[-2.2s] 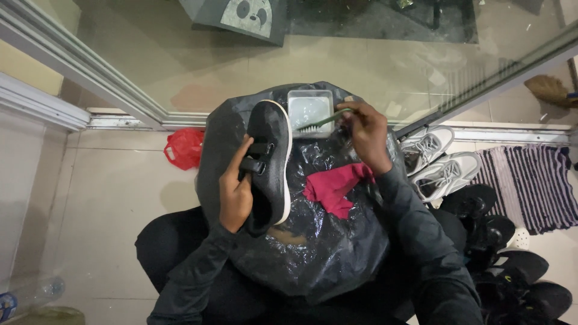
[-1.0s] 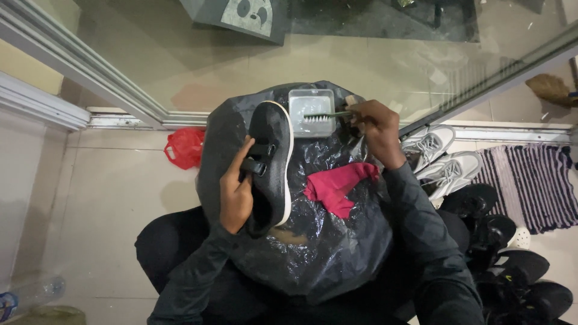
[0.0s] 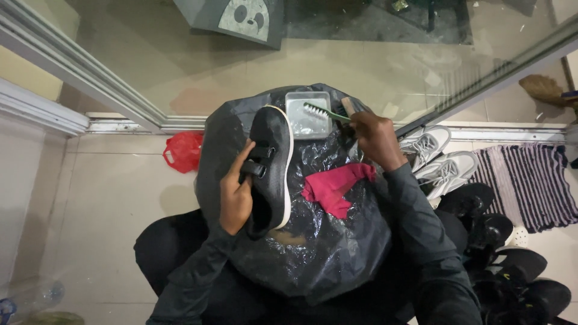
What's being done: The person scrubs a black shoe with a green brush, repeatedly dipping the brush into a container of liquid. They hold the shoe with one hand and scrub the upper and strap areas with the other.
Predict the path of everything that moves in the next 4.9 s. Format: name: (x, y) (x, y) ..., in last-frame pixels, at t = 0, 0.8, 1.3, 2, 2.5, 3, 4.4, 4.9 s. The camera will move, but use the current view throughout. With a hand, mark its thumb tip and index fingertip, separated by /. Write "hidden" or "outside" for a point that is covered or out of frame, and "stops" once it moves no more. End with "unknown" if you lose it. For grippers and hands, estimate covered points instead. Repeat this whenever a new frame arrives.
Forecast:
black strap shoe with white sole: (270, 172) (282, 180) (289, 185) (291, 188) (291, 190) (290, 187) (297, 191) (295, 194)
green brush with white bristles: (332, 116) (345, 111) (346, 127) (352, 134) (356, 132) (354, 128) (338, 143) (334, 137)
left hand: (246, 173)/(254, 141) (265, 177)/(274, 148) (268, 186)/(284, 155) (271, 188)/(287, 158) (270, 188)/(287, 161) (272, 186)/(284, 158) (276, 193)/(291, 162) (275, 198)/(289, 169)
right hand: (354, 124)/(349, 122) (358, 112)/(354, 121) (355, 124)/(349, 118) (358, 130)/(352, 123) (360, 130)/(355, 121) (362, 129)/(358, 120) (347, 139)/(347, 137) (343, 136)/(342, 131)

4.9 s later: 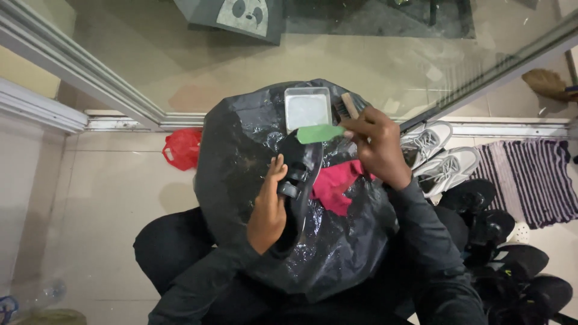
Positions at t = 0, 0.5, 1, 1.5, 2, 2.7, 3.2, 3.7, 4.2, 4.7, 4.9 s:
black strap shoe with white sole: (294, 190) (300, 196) (304, 200) (299, 196) stops
green brush with white bristles: (334, 132) (343, 117) (329, 108) (328, 109) (335, 116) (334, 137) (334, 147) (336, 149) (335, 145) (334, 139) (332, 144)
left hand: (274, 194)/(289, 165) (288, 198)/(297, 171) (302, 206)/(303, 173) (295, 161)/(298, 141) (295, 187)/(290, 142) (296, 191)/(286, 147) stops
right hand: (343, 131)/(343, 126) (354, 122)/(350, 112) (332, 114)/(335, 104) (334, 118)/(332, 106) (341, 123)/(340, 110) (339, 139)/(340, 135) (338, 143)/(340, 140) (340, 146)/(340, 142) (342, 143)/(340, 138) (339, 139)/(340, 133) (338, 143)/(338, 138)

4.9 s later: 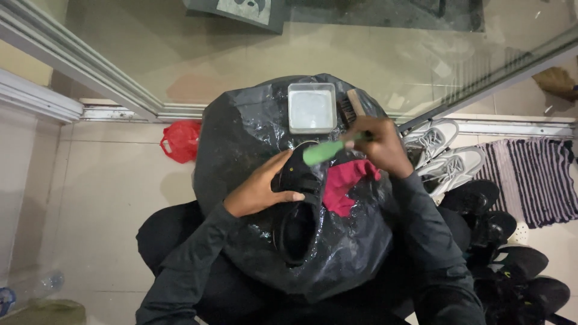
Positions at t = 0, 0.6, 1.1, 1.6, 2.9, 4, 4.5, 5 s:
green brush with white bristles: (336, 146) (334, 148) (332, 152) (336, 142) (332, 149) (346, 124) (346, 146) (335, 157)
left hand: (301, 197)/(290, 150) (301, 197)/(289, 150) (301, 197)/(289, 152) (300, 198)/(289, 152) (304, 200)/(286, 148) (291, 183)/(289, 155) (292, 184)/(292, 159) (290, 188)/(291, 161)
right hand: (342, 146)/(343, 140) (341, 146)/(341, 143) (336, 151)/(339, 145) (341, 141)/(343, 139) (343, 150)/(341, 145) (349, 128)/(353, 120) (351, 146)/(354, 138) (340, 157)/(339, 147)

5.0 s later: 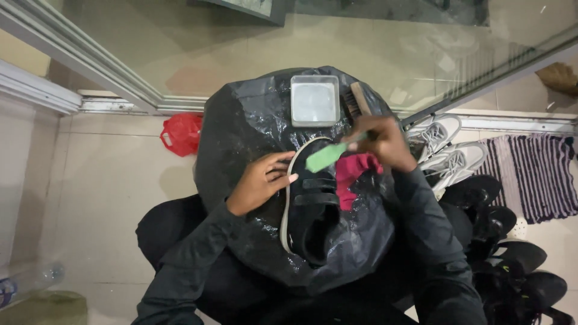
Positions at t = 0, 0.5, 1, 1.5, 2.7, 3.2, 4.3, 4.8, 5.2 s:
green brush with white bristles: (339, 150) (341, 140) (347, 139) (338, 144) (332, 137) (337, 99) (339, 142) (348, 133) (353, 132)
left hand: (293, 180)/(295, 153) (287, 163)/(296, 152) (255, 142)/(280, 138) (253, 141)/(283, 141) (298, 197)/(314, 181) (294, 197)/(316, 184) (295, 196)/(313, 187) stops
right hand: (344, 149)/(343, 140) (347, 140)/(348, 134) (353, 136)/(353, 128) (341, 141)/(340, 134) (335, 139)/(339, 133) (344, 110)/(346, 97) (346, 142)/(342, 137) (358, 133)/(352, 128) (362, 129)/(356, 125)

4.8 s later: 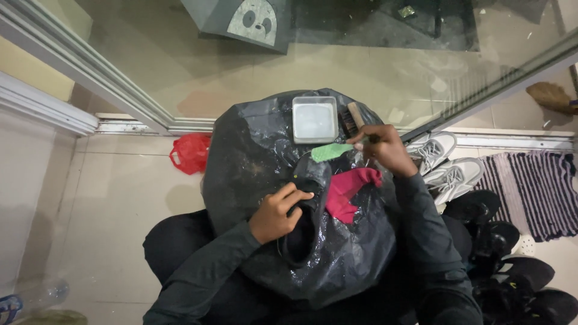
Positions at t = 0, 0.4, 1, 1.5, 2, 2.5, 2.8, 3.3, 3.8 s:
green brush with white bristles: (345, 148) (350, 146) (352, 145) (350, 146) (346, 145) (343, 145) (341, 145) (321, 147) (316, 146)
right hand: (354, 147)/(349, 143) (358, 144)/(353, 140) (362, 143)/(359, 140) (359, 144)/(357, 144) (354, 141)/(353, 139) (350, 142)/(346, 141) (347, 143)/(342, 140) (328, 150)/(324, 149) (320, 147)/(315, 143)

